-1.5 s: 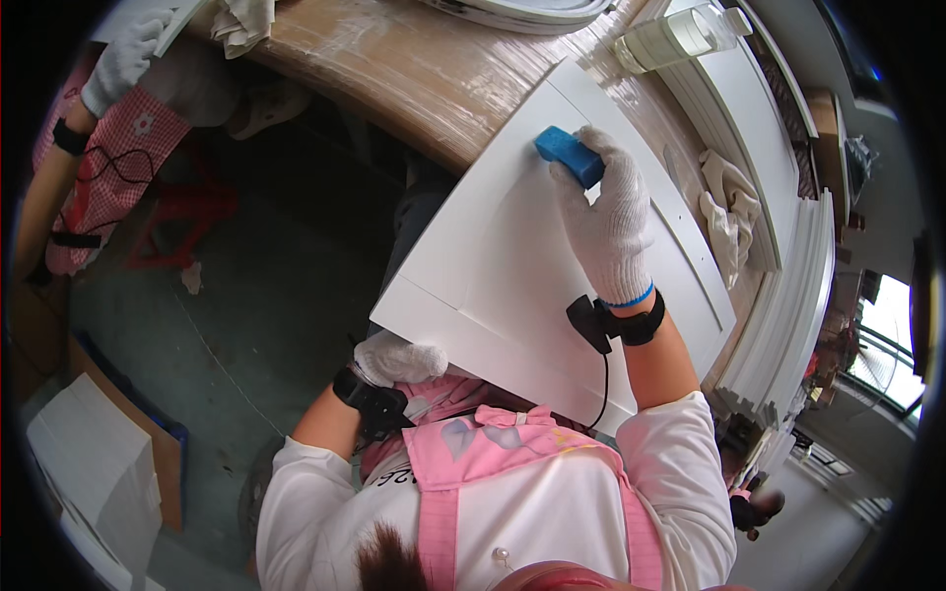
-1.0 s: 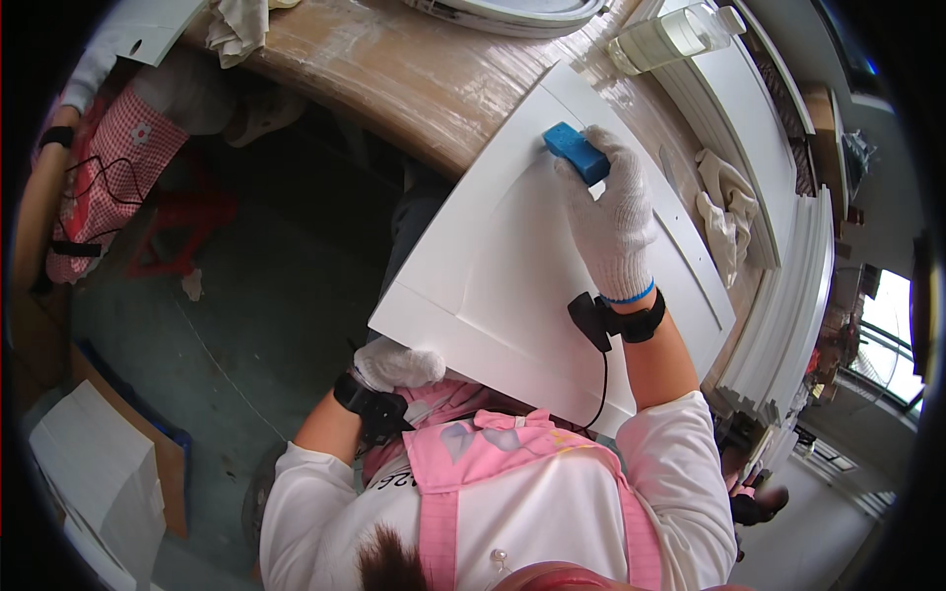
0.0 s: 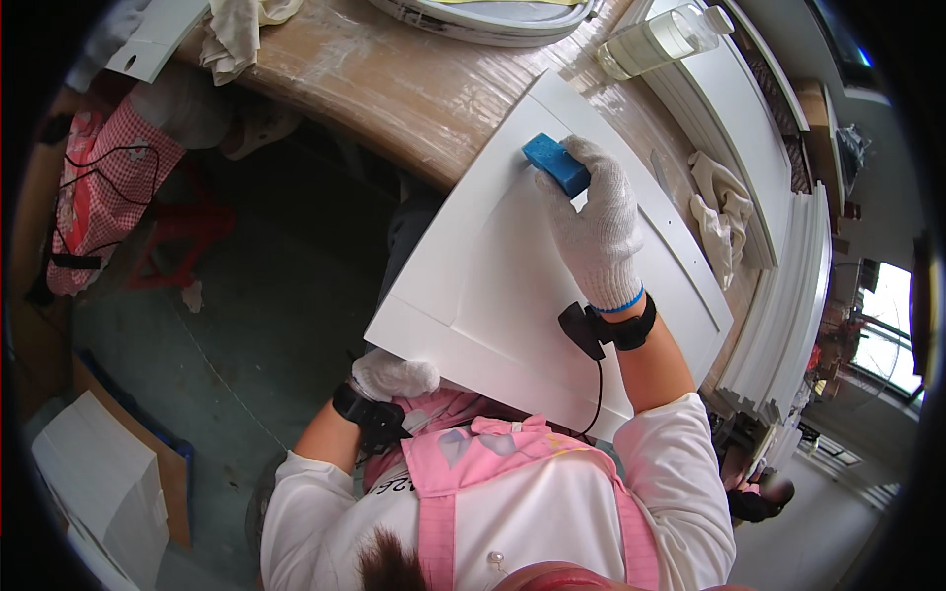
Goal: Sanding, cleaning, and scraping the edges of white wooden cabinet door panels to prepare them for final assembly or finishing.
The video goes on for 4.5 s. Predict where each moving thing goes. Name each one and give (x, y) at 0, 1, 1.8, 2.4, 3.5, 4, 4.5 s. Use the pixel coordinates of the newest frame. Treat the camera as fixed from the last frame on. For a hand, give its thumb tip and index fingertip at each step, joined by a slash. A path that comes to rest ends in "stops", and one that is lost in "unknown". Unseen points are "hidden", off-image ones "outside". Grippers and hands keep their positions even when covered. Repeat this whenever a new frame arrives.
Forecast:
blue sanding block: (557, 164) (596, 156) (610, 141) (597, 147) (605, 150) (571, 162) (543, 190)
left hand: (425, 372)/(446, 334) (414, 356)/(455, 335) (425, 374)/(437, 338) (425, 375)/(437, 334) (421, 372)/(437, 341) (420, 364)/(441, 340) (427, 339)/(455, 331)
right hand: (544, 176)/(572, 147) (585, 162)/(616, 135) (597, 149)/(627, 129) (581, 158)/(610, 133) (584, 161)/(614, 135) (559, 175)/(590, 149) (532, 208)/(560, 172)

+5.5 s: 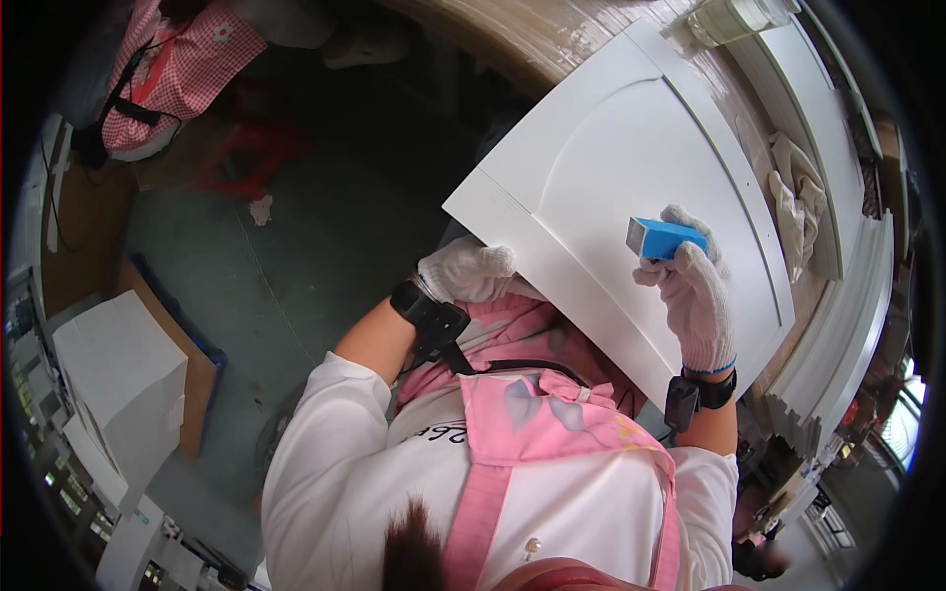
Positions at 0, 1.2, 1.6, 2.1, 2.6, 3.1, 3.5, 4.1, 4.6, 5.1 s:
white cabinet door panel: (628, 204) (649, 237) (648, 235) (703, 299) (692, 277) (604, 235) (601, 239) (603, 248) stops
blue sanding block: (665, 239) (712, 455) (694, 452) (712, 437) (765, 371) (782, 365) (782, 360) (777, 345) (772, 348) (759, 360)
left hand: (509, 260)/(548, 232) (472, 195)/(487, 178) (479, 188)/(492, 172) (471, 194)/(480, 178) (432, 200)/(446, 188) (428, 205)/(444, 192) (424, 208)/(439, 195) (421, 212)/(438, 199) stops
right hand: (685, 243)/(666, 214) (715, 470)/(716, 451) (701, 464)/(703, 444) (727, 448)/(722, 417) (780, 381)/(776, 357) (794, 374)/(789, 353) (780, 362)/(798, 351) (769, 348)/(791, 334) (765, 353)/(786, 335) (752, 366)/(772, 346)

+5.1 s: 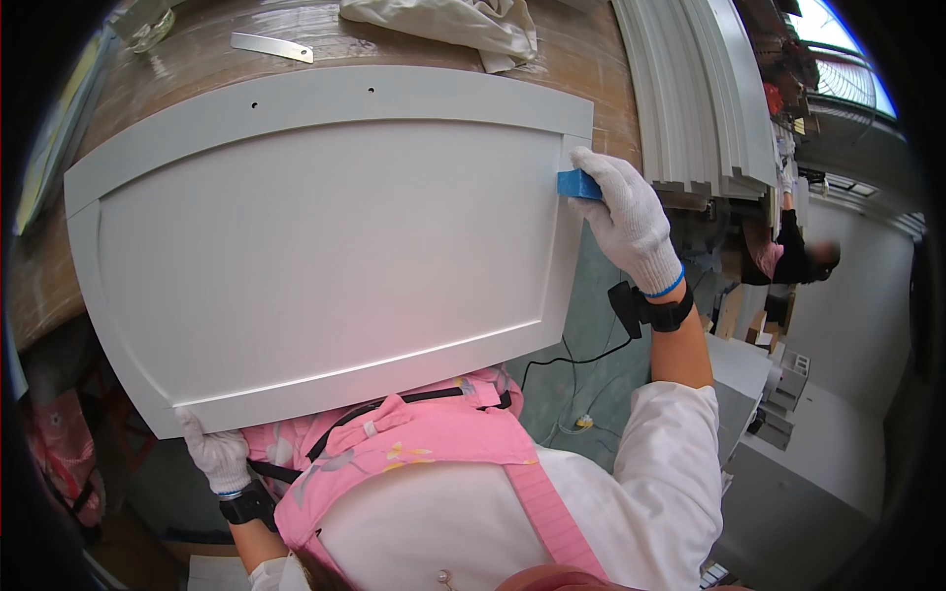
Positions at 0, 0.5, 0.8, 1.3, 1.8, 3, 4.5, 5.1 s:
white cabinet door panel: (331, 239) (331, 231) (328, 226) (326, 221) (323, 217) (322, 199) (323, 214) (359, 220)
blue sanding block: (579, 185) (580, 209) (577, 208) (569, 253) (566, 271) (557, 314) (566, 254) (601, 115)
right hand: (580, 196)/(579, 154) (581, 218)/(581, 179) (579, 221)/(582, 182) (571, 264)/(568, 231) (570, 277)/(565, 247) (565, 320)/(559, 297) (567, 262)/(572, 233) (644, 113)/(619, 103)

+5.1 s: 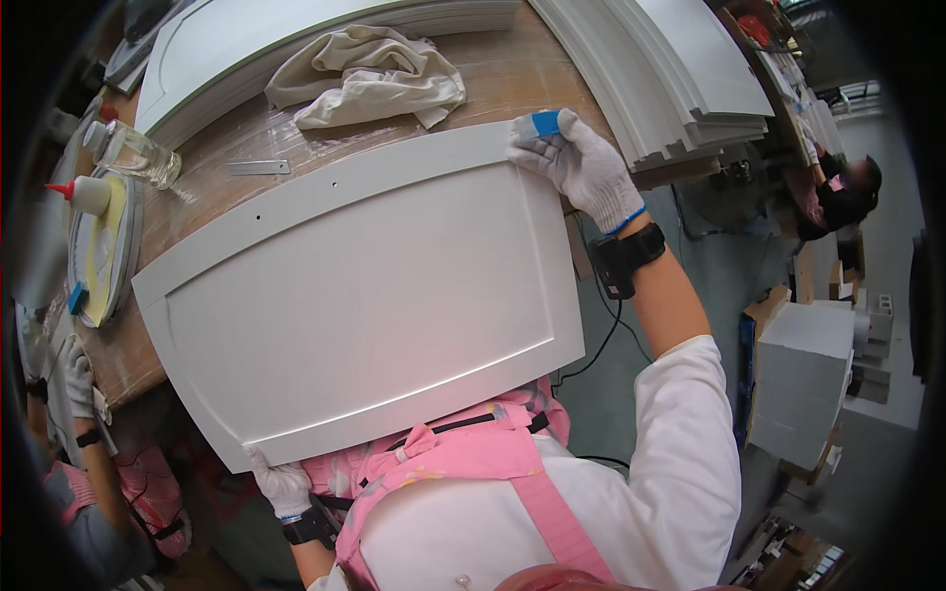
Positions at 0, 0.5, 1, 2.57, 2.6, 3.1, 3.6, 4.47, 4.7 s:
white cabinet door panel: (358, 288) (358, 305) (355, 298) (310, 342) (312, 341) (310, 317) (297, 322) (340, 304) (343, 312)
blue sanding block: (540, 126) (570, 92) (208, 262) (533, 206) (531, 207) (158, 298) (100, 225) (109, 233) (109, 233)
left hand: (246, 449)/(250, 427) (251, 453)/(255, 433) (262, 445)/(261, 423) (254, 449)/(261, 418) (254, 449)/(260, 418) (273, 441)/(286, 413) (281, 438)/(291, 405) (213, 473)/(221, 429) (205, 442)/(222, 415)
right hand: (576, 105)/(553, 107) (591, 85)/(554, 89) (223, 220)/(224, 231) (549, 184)/(511, 188) (548, 185)/(512, 188) (152, 269)/(164, 245) (123, 242)/(111, 221) (586, 196)/(599, 190) (564, 235)/(561, 232)

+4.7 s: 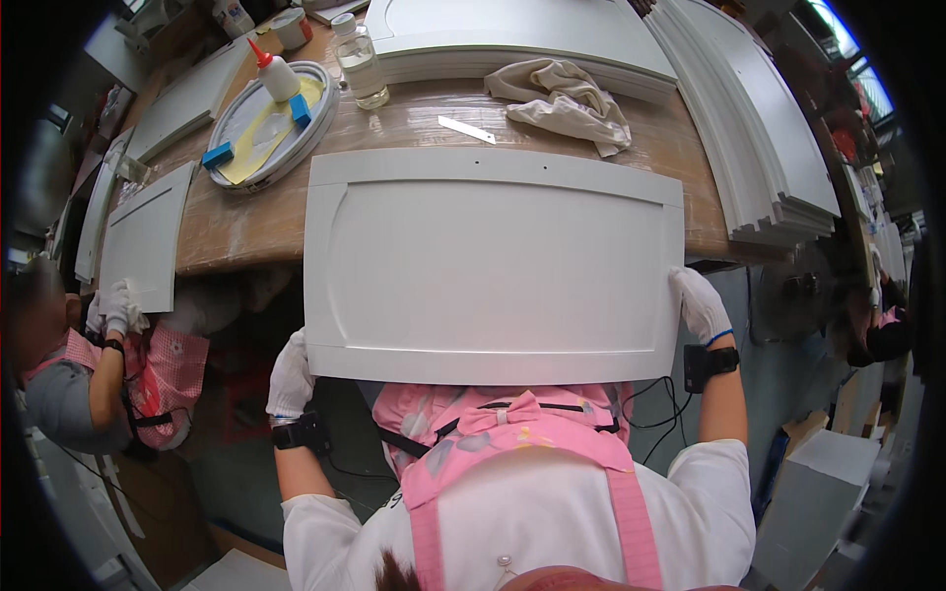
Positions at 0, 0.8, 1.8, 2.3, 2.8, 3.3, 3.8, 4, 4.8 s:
white cabinet door panel: (497, 266) (545, 282) (513, 258) (472, 253) (452, 270) (456, 256) (470, 266) (469, 267) (452, 273)
cream wiping cloth: (562, 100) (562, 100) (562, 100) (544, 82) (510, 208) (481, 380) (409, 268) (414, 251) (404, 267)
left hand: (291, 331)/(317, 319) (238, 277)/(265, 248) (338, 342)/(357, 328) (349, 347)/(372, 334) (309, 347)/(362, 317) (301, 347)/(352, 309) stops
right hand: (674, 273)/(669, 274) (748, 242)/(743, 226) (764, 216)/(733, 180) (564, 91)/(577, 77) (482, 152)/(470, 145) (471, 351)/(455, 360) (409, 298)/(406, 283) (408, 282)/(408, 269) (418, 294)/(403, 282)

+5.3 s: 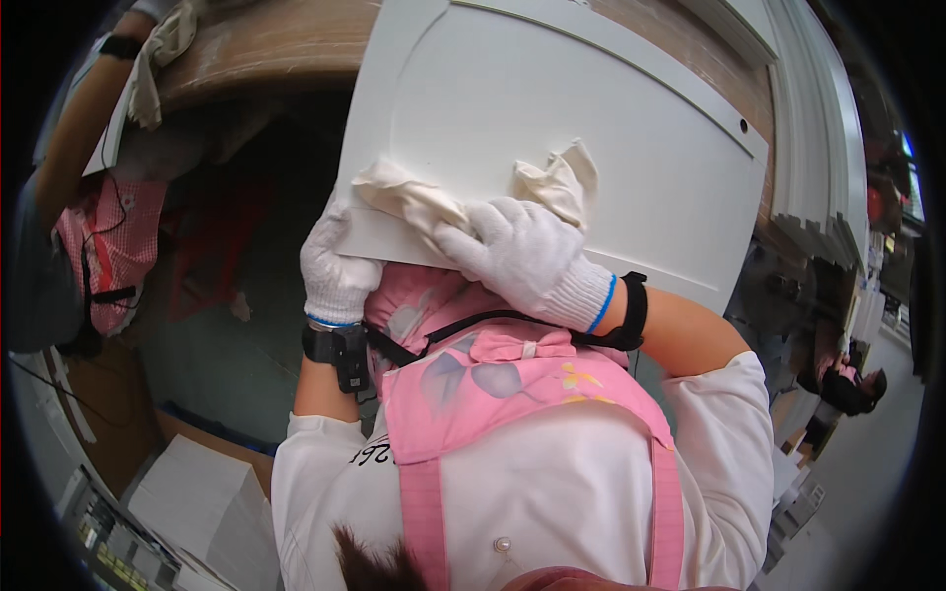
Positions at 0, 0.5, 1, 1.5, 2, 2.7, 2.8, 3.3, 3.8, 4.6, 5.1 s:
white cabinet door panel: (554, 140) (556, 151) (560, 156) (549, 141) (598, 163) (563, 137) (556, 141) (544, 148) (554, 153) stops
cream wiping cloth: (488, 199) (731, 208) (742, 314) (703, 318) (715, 307) (745, 316) (749, 313) (741, 302) (736, 300) (728, 300) (725, 300)
left hand: (334, 212)/(348, 191) (343, 203)/(358, 191) (332, 210)/(345, 196) (268, 249)/(285, 216) (322, 233)/(325, 199) (315, 189)/(319, 175) (306, 189)/(311, 177) (297, 203)/(306, 195) (313, 203)/(317, 193) (324, 199)/(327, 189) (328, 197)/(327, 186)
right hand: (484, 260)/(461, 240) (700, 263)/(707, 239) (747, 298)/(752, 294) (722, 294)/(713, 281) (734, 285)/(731, 277) (745, 301)/(749, 299) (752, 295)/(758, 293) (733, 276)/(743, 277) (732, 276)/(741, 274) (731, 274)/(726, 270) (726, 274)/(725, 271)

